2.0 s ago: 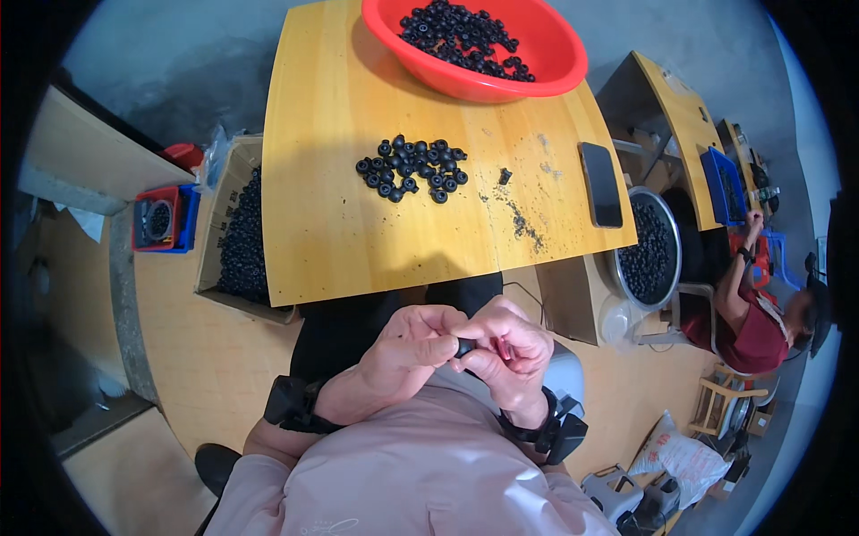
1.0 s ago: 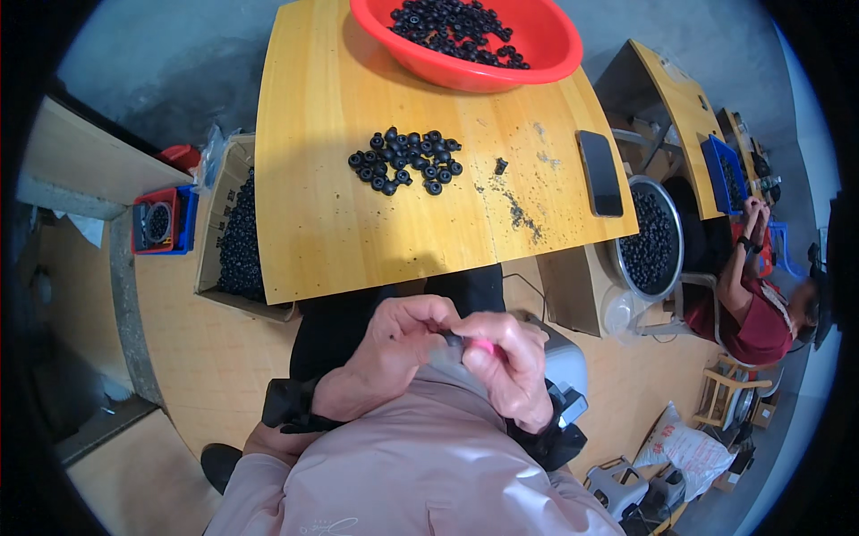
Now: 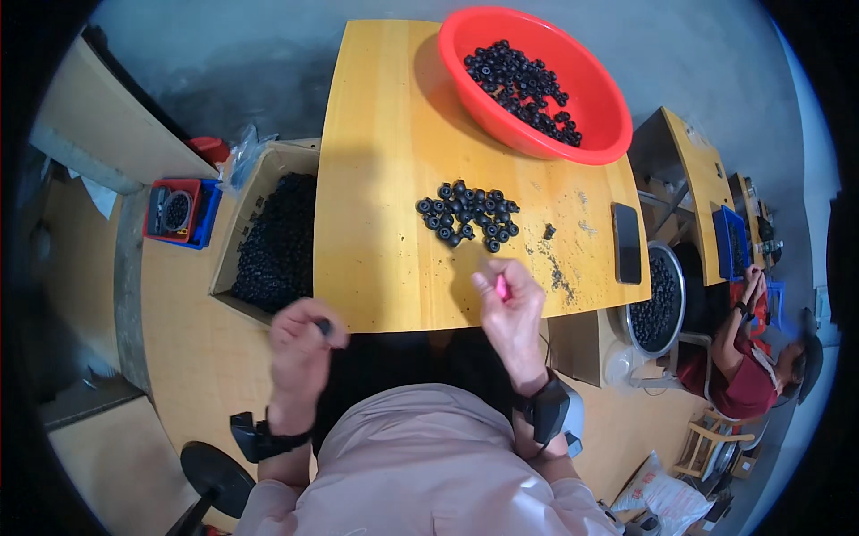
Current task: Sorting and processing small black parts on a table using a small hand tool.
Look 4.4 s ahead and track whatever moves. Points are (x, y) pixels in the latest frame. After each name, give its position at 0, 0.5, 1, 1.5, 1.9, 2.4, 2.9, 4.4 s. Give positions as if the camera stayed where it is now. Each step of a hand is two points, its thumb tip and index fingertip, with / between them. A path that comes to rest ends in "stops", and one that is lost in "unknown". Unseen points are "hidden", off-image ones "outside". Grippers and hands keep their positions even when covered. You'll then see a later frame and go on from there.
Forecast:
small knife with pink handle: (499, 283) (507, 289) (512, 385) (539, 368) (512, 389) (519, 340) hidden (517, 376)
small black round part: (493, 245) (476, 283) (480, 392) (498, 384) (505, 377) (512, 409) hidden hidden
left hand: (314, 332)/(335, 324) (310, 301)/(313, 291) (471, 389)/(473, 382) (491, 386)/(494, 379) (496, 379)/(502, 370) (505, 395)/(498, 395) (480, 381)/(481, 377) (479, 391)/(480, 375)
right hand: (476, 279)/(484, 277) (474, 290)/(489, 274) (465, 409)/(470, 374) (509, 379)/(508, 355) (502, 390)/(509, 367) (523, 353)/(524, 340) (467, 396)/(476, 372) (476, 390)/(470, 368)

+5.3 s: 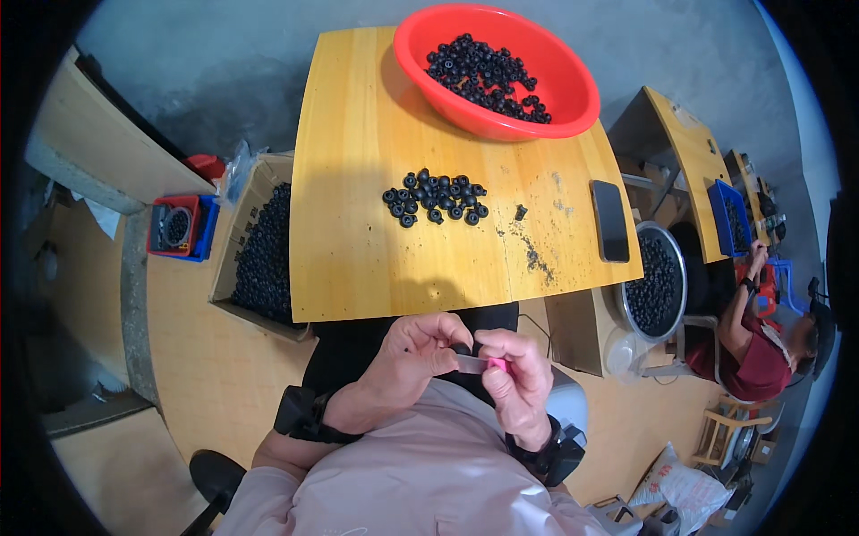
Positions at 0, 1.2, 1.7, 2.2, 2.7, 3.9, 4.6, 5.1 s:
small knife with pink handle: (487, 364) (439, 348) (488, 228) (491, 257) (491, 359) (516, 356) (487, 364) (489, 369)
small black round part: (462, 351) hidden (268, 272) hidden hidden hidden hidden hidden
small black round part: (472, 218) (472, 218) (472, 218) (464, 243) (452, 355) (477, 356) (470, 350) (470, 355)
left hand: (459, 356)/(464, 349) (410, 372)/(419, 363) (260, 274)/(273, 269) (301, 286)/(316, 278) (449, 342)/(461, 347) (466, 359)/(478, 355) (466, 352)/(470, 347) (470, 361)/(470, 359)
right hand: (483, 367)/(483, 336) (402, 353)/(421, 362) (475, 229)/(485, 222) (471, 255)/(475, 243) (452, 362)/(458, 333) (478, 364)/(481, 343) (474, 370)/(477, 336) (477, 372)/(475, 349)

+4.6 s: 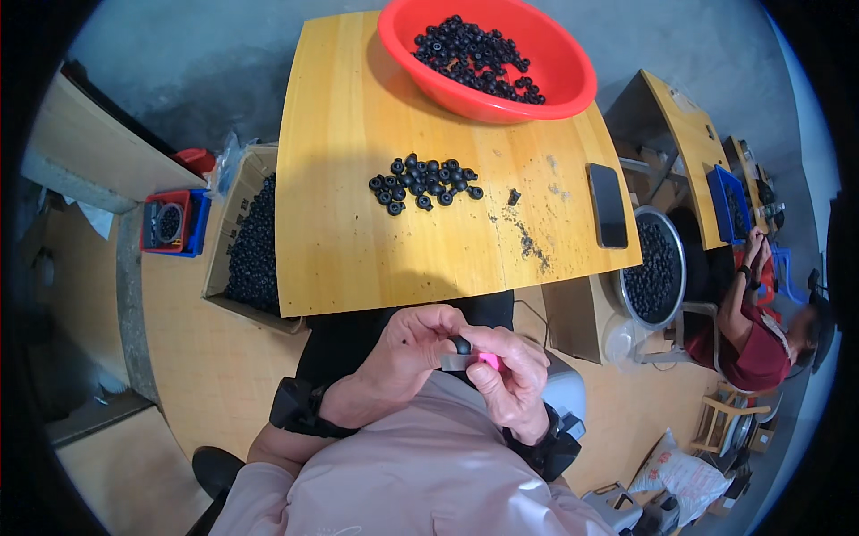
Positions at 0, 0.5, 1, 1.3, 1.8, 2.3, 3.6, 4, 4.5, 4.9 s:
small knife with pink handle: (479, 359) (482, 364) (509, 333) (444, 342) (488, 203) (443, 325) (472, 368) (481, 309) (460, 350) (453, 240)
small black round part: (460, 346) (460, 351) (446, 365) hidden hidden hidden hidden hidden hidden hidden
small black round part: (475, 193) (475, 193) (475, 193) (475, 193) (470, 193) (399, 322) (449, 357) (453, 388) (346, 332) (287, 294)
left hand: (457, 347)/(462, 341) (461, 357)/(462, 353) (447, 373)/(446, 369) (404, 356)/(407, 353) (263, 265)/(268, 259) (407, 331)/(409, 307) (440, 360)/(453, 350) (456, 397)/(456, 388) (425, 355)/(426, 353) (283, 300)/(307, 299)
right hand: (467, 365)/(468, 329) (469, 367)/(467, 343) (486, 351)/(482, 313) (406, 339)/(417, 345) (483, 205)/(489, 195) (416, 326)/(415, 305) (464, 370)/(470, 344) (491, 315)/(488, 300) (413, 361)/(427, 352) (425, 237)/(432, 242)

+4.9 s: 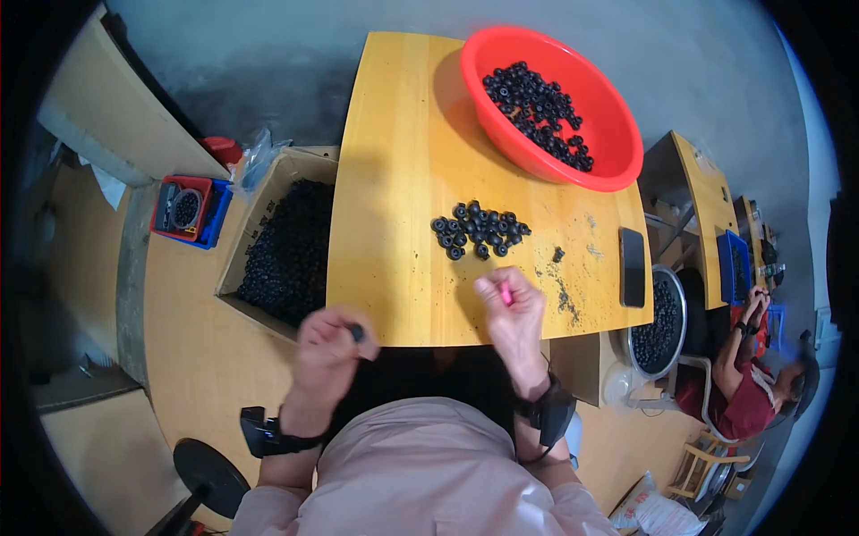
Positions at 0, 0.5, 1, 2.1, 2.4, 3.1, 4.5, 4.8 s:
small knife with pink handle: (505, 291) (531, 295) (534, 396) (560, 394) (533, 410) (552, 343) (508, 322) (500, 378)
small black round part: (501, 249) (504, 283) (511, 397) (520, 403) (527, 399) (513, 412) hidden hidden
small black round part: (482, 252) (482, 252) (482, 252) (482, 252) (482, 252) (482, 252) (476, 319) (471, 375)
left hand: (346, 335)/(363, 333) (304, 290)/(319, 277) (500, 397)/(506, 381) (512, 403)/(508, 400) (515, 408)/(515, 395) (512, 418)/(500, 416) (327, 316)/(337, 306) (467, 378)/(475, 367)
right hand: (478, 284)/(485, 289) (498, 291)/(503, 275) (493, 408)/(499, 375) (557, 400)/(549, 370) (527, 412)/(534, 389) (552, 353)/(547, 338) (469, 333)/(485, 311) (459, 395)/(472, 363)

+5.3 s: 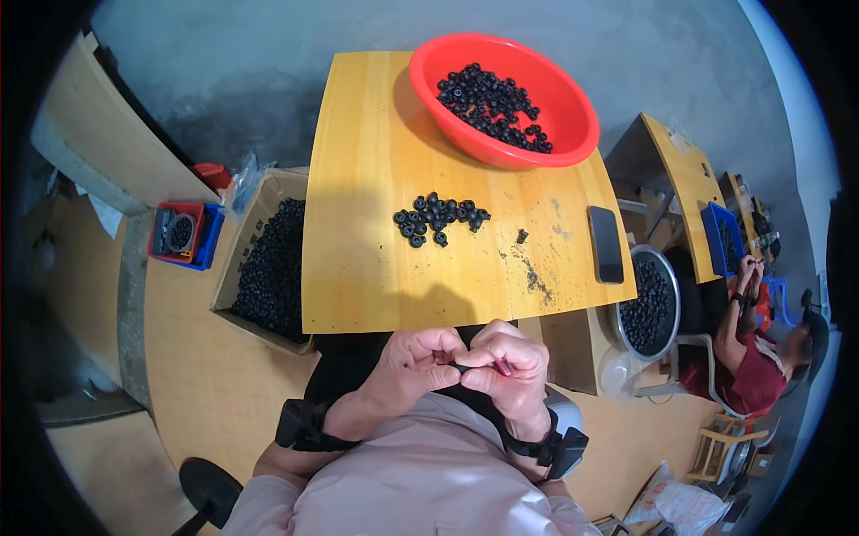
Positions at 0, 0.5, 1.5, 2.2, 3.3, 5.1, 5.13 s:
small knife with pink handle: (503, 367) (500, 373) (500, 359) (495, 237) (481, 359) (483, 381) (483, 380)
small black round part: (462, 368) (478, 361) (457, 358) (260, 277) hidden hidden hidden
small black round part: hidden hidden hidden hidden (445, 363) (469, 368) (470, 369)
left hand: (464, 372)/(465, 366) (470, 367)/(473, 362) (453, 364)/(450, 367) (261, 287)/(271, 293) (441, 368)/(443, 355) (463, 377)/(468, 368) (464, 378)/(468, 369)
right hand: (457, 379)/(464, 362) (497, 375)/(493, 345) (471, 371)/(476, 336) (477, 236)/(490, 231) (438, 376)/(442, 347) (474, 386)/(472, 361) (474, 385)/(472, 361)

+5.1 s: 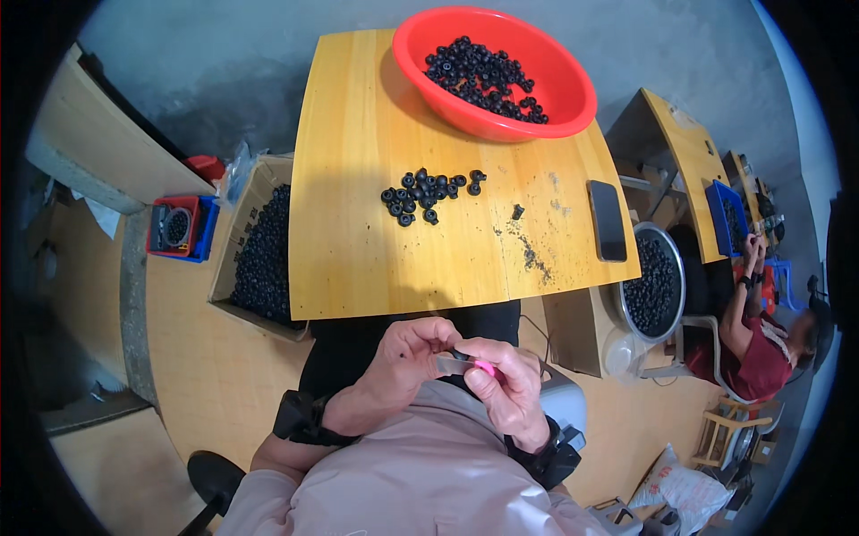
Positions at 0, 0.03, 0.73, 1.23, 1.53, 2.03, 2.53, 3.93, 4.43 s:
small knife with pink handle: (475, 367) (475, 366) (449, 359) (501, 211) (487, 190) (466, 260) (443, 322) (470, 354) (474, 371)
small black round part: (460, 354) (461, 354) (418, 361) (255, 272) hidden hidden hidden hidden hidden
small black round part: (474, 189) (474, 189) (474, 189) (474, 189) (474, 193) (435, 240) (417, 298) (429, 350) (437, 372)
left hand: (453, 363)/(459, 353) (454, 365)/(459, 354) (423, 363)/(424, 359) (249, 273)/(260, 271) (260, 272)/(261, 266) (337, 292)/(343, 278) (412, 306)/(415, 296) (428, 355)/(436, 342) (436, 381)/(444, 364)
right hand: (466, 372)/(464, 345) (466, 372)/(463, 345) (422, 359)/(430, 351) (489, 209)/(488, 199) (491, 192)/(486, 174) (447, 250)/(443, 234) (426, 313)/(426, 297) (426, 360)/(432, 334) (431, 380)/(436, 355)

